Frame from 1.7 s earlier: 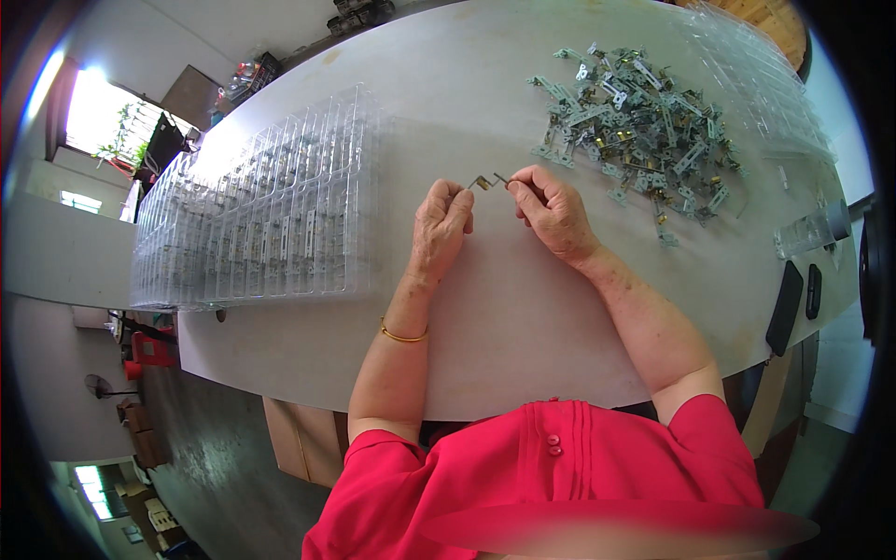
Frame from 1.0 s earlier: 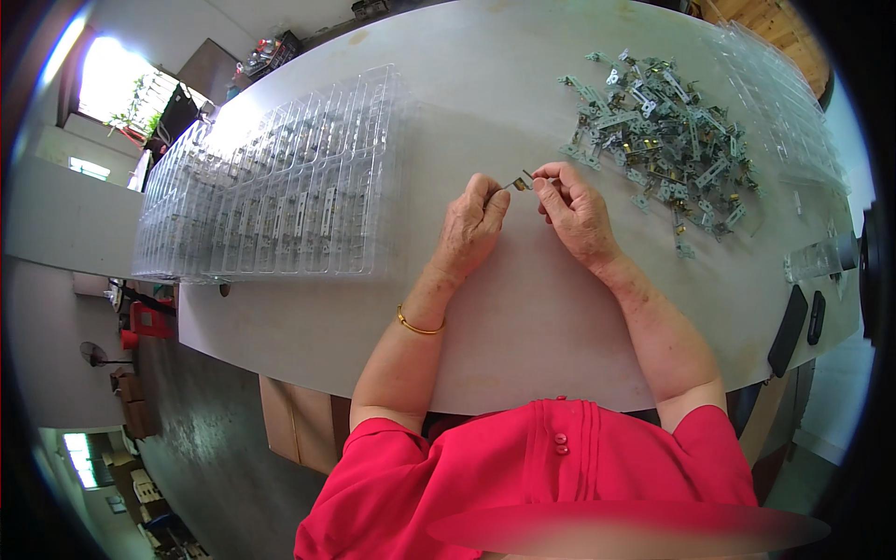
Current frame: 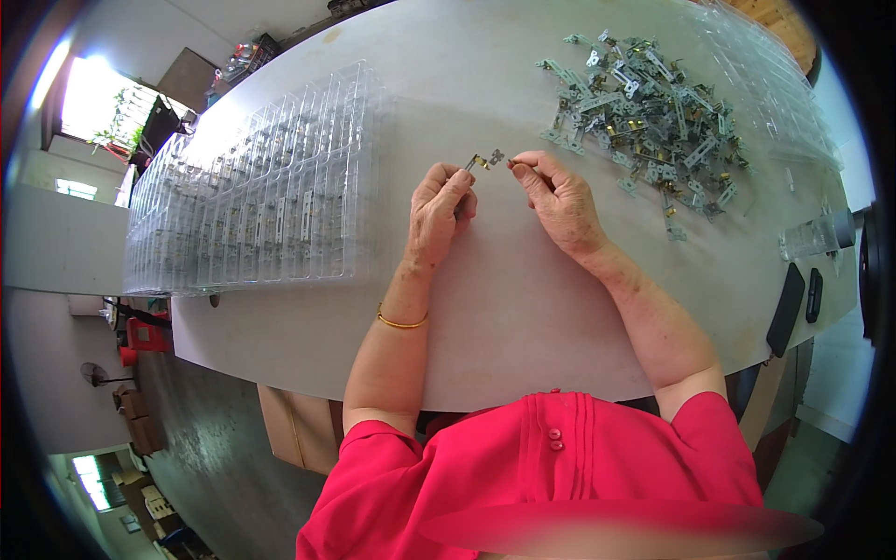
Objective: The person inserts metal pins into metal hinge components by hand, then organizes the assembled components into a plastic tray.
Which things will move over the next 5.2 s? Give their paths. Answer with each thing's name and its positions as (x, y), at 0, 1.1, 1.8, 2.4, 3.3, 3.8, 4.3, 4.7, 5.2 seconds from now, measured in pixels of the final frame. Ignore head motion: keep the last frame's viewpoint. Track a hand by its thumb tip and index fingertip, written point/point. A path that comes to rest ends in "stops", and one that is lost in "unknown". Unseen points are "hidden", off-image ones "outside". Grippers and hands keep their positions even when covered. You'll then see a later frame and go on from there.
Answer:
thin metal pin: (512, 161) (515, 170) (525, 155) (535, 140) (493, 172) (494, 174) (495, 174) (504, 162) (501, 172)
metal hinge bracket with brass fitting: (473, 164) (495, 178) (492, 177) (495, 166) (475, 194) (483, 184) (492, 185) (472, 182) (480, 180)
left hand: (462, 172)/(470, 182) (486, 186)/(484, 196) (480, 180)/(485, 197) (456, 170)/(484, 158) (463, 172)/(488, 188) (475, 177)/(484, 193) (496, 192)/(489, 199) (461, 171)/(481, 193) (468, 173)/(482, 196)
right hand: (517, 170)/(514, 171) (531, 173)/(513, 178) (522, 176)/(518, 177) (536, 153)/(526, 155) (507, 182)/(502, 182) (507, 184)/(508, 181) (508, 183)/(507, 181) (514, 174)/(516, 174) (512, 182)/(515, 180)

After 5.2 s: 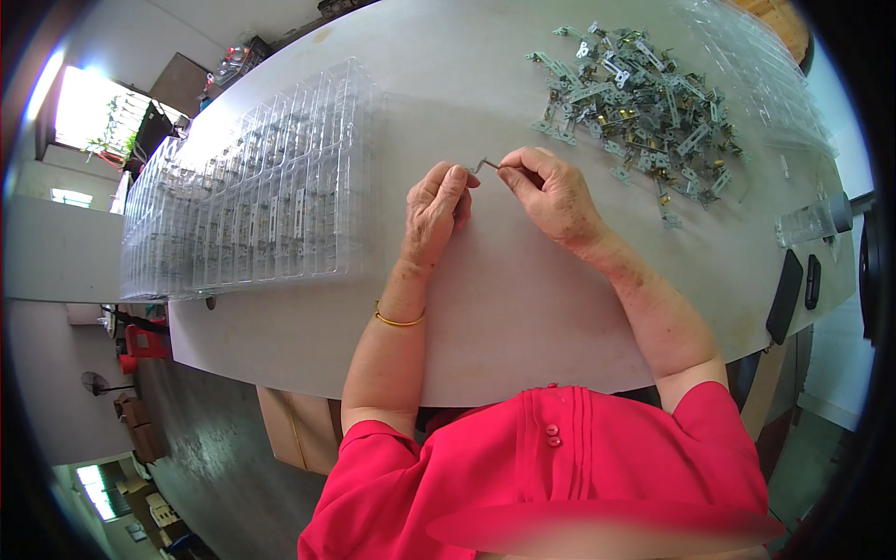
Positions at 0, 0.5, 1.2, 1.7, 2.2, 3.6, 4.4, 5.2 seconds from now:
thin metal pin: (493, 165) (488, 165) (490, 164) (510, 139) (489, 153) (512, 138) (528, 131) (500, 152)
metal hinge bracket with brass fitting: (472, 174) (494, 184) (492, 183) (500, 171) (476, 153) (504, 174) (485, 163) (293, 106)
left hand: (459, 166)/(475, 189) (487, 182)/(485, 197) (494, 189)/(484, 196) (482, 190)/(494, 189) (477, 175)/(476, 161) (495, 192)/(499, 185) (487, 178)/(479, 170) (301, 114)/(298, 119)
right hand: (504, 175)/(507, 173) (510, 170)/(499, 170) (501, 170)/(496, 175) (521, 146)/(513, 151) (512, 161)/(509, 154) (523, 145)/(512, 147) (533, 144)/(523, 141) (508, 161)/(502, 162)

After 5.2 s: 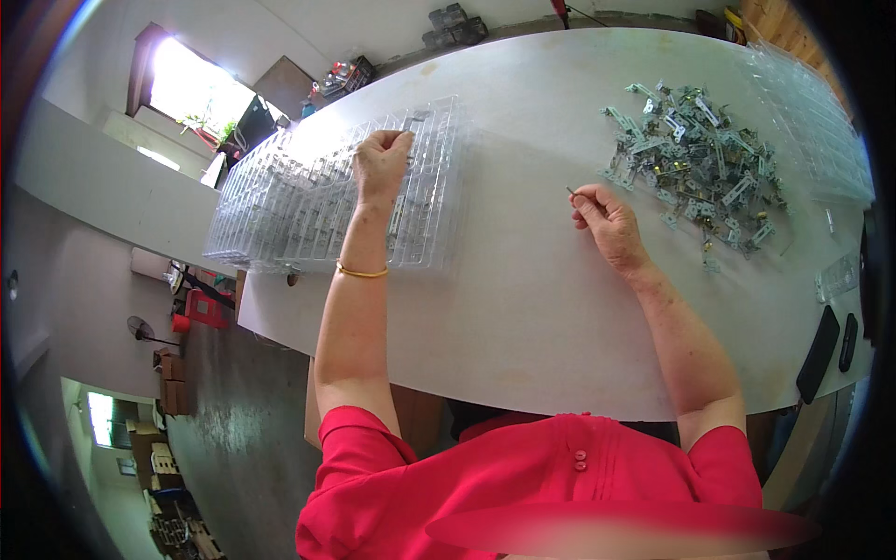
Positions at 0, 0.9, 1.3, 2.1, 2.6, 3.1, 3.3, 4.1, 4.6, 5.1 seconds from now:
thin metal pin: (573, 192) (571, 202) (553, 216) (551, 212) (550, 210) (580, 187) (583, 184) (565, 170) (559, 182) (562, 184)
metal hinge bracket with brass fitting: (615, 165) (615, 165) (615, 165) (616, 162) (556, 164) (542, 194) (544, 185) (536, 183) (538, 188) (549, 194)
left hand: (412, 134)/(408, 138) (418, 137)/(413, 139) (495, 112)/(488, 110) (599, 178)/(606, 165) (533, 171)/(533, 171) (520, 197)/(506, 192) (554, 191)/(536, 176) (528, 182)/(534, 187) (533, 187)/(537, 190) (545, 193)/(547, 191)
right hand: (578, 200)/(573, 201) (577, 210)/(573, 210) (562, 223)/(562, 220) (550, 231)/(548, 225) (562, 219)/(559, 217) (584, 195)/(578, 201) (588, 193)/(582, 197) (572, 180)/(568, 184) (568, 191)/(568, 191) (574, 192)/(573, 183)

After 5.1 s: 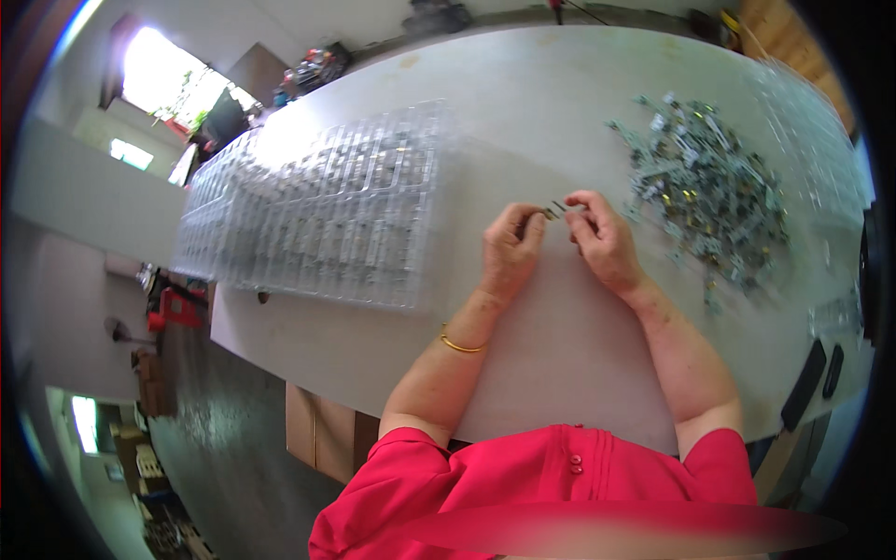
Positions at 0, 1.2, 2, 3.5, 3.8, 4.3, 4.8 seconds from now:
thin metal pin: (560, 206) hidden (561, 204) (583, 197) (587, 194) (593, 190) (574, 194)
metal hinge bracket with brass fitting: (543, 213) (565, 227) (534, 207) (557, 218) (555, 216) (555, 211) (528, 209)
left hand: (540, 215)/(542, 212) (560, 230)/(559, 224) (524, 209)/(530, 209) (551, 221)/(555, 221) (543, 213)/(551, 215) (528, 208)/(547, 193) (519, 201)/(545, 203)
right hand: (573, 216)/(572, 205) (583, 211)/(581, 210) (570, 215)/(568, 209) (586, 207)/(582, 212) (575, 224)/(574, 223) (596, 203)/(588, 200) (581, 203)/(574, 205)

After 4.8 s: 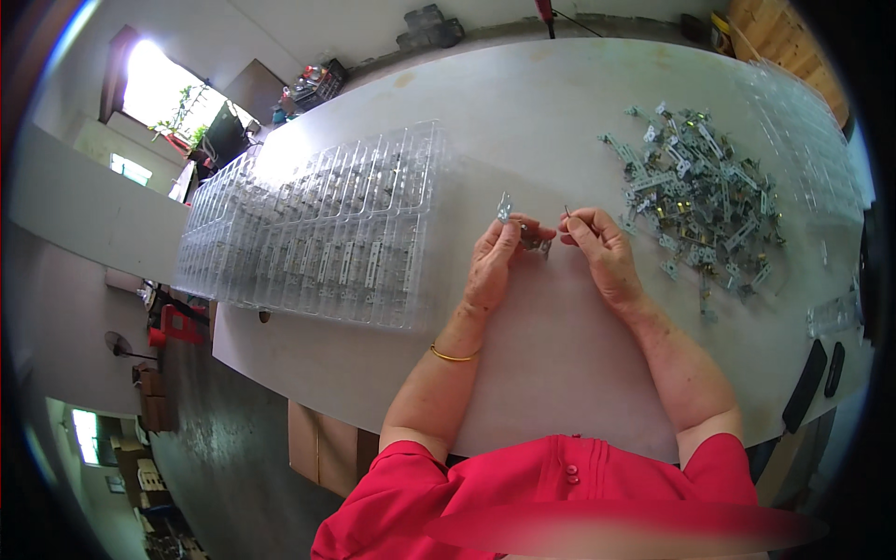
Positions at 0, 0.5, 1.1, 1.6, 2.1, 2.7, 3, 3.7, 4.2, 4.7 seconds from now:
thin metal pin: (567, 211) (546, 229) (548, 227) (556, 229) stops
metal hinge bracket with brass fitting: (522, 228) (527, 238) (525, 228) (545, 235) (559, 240) (526, 226) (530, 228) (548, 241) (552, 244) (544, 246)
left hand: (512, 221)/(538, 222) (524, 228)/(540, 244) (526, 229)/(530, 238) (546, 239)/(540, 244) (553, 245)/(545, 250) (520, 226)/(536, 243) (524, 229)/(539, 245) (544, 244)/(540, 253) (551, 251)/(545, 254) (547, 248)/(540, 246)
right hand: (574, 221)/(568, 222) (557, 240)/(553, 239) (560, 238)/(558, 239) (568, 239)/(562, 231) (580, 225)/(578, 221) (562, 234)/(555, 228) (561, 235)/(554, 230) (571, 235)/(553, 237) (565, 233)/(556, 230) (564, 231)/(554, 231)

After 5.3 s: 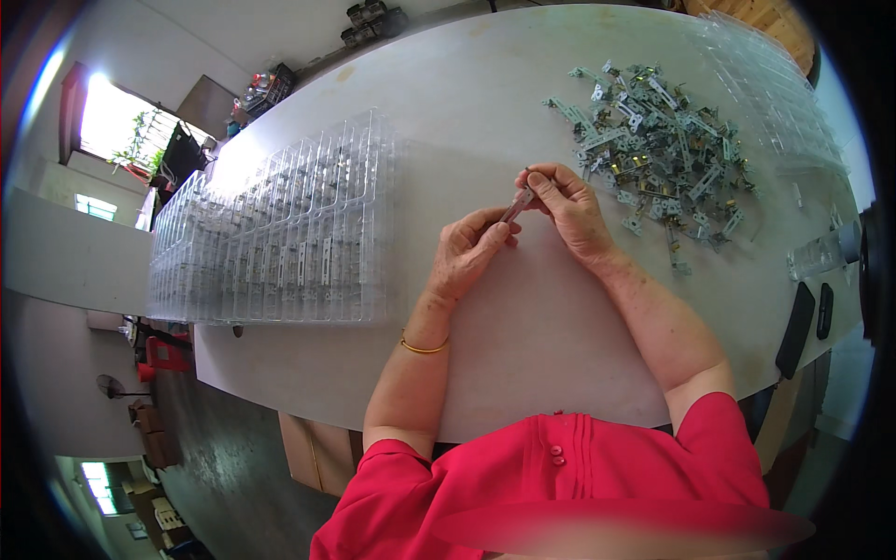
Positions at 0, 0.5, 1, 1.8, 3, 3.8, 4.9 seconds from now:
thin metal pin: (528, 171) (516, 178) (501, 195) (496, 210) hidden (523, 162) (515, 170)
metal hinge bracket with brass fitting: (517, 206) (493, 189) (489, 186) (500, 194) (512, 199) (367, 204) hidden
left hand: (506, 226)/(513, 216) (490, 213)/(484, 192) (486, 210)/(477, 188) (492, 216)/(486, 193) (515, 216)/(502, 210) (369, 230)/(363, 231) (384, 244)/(377, 253)
right hand: (533, 178)/(522, 178) (522, 191)/(518, 181) (518, 204)/(515, 198) (512, 212)/(514, 210) (537, 178)/(526, 174) (533, 172)/(525, 171) (529, 179)/(520, 178)

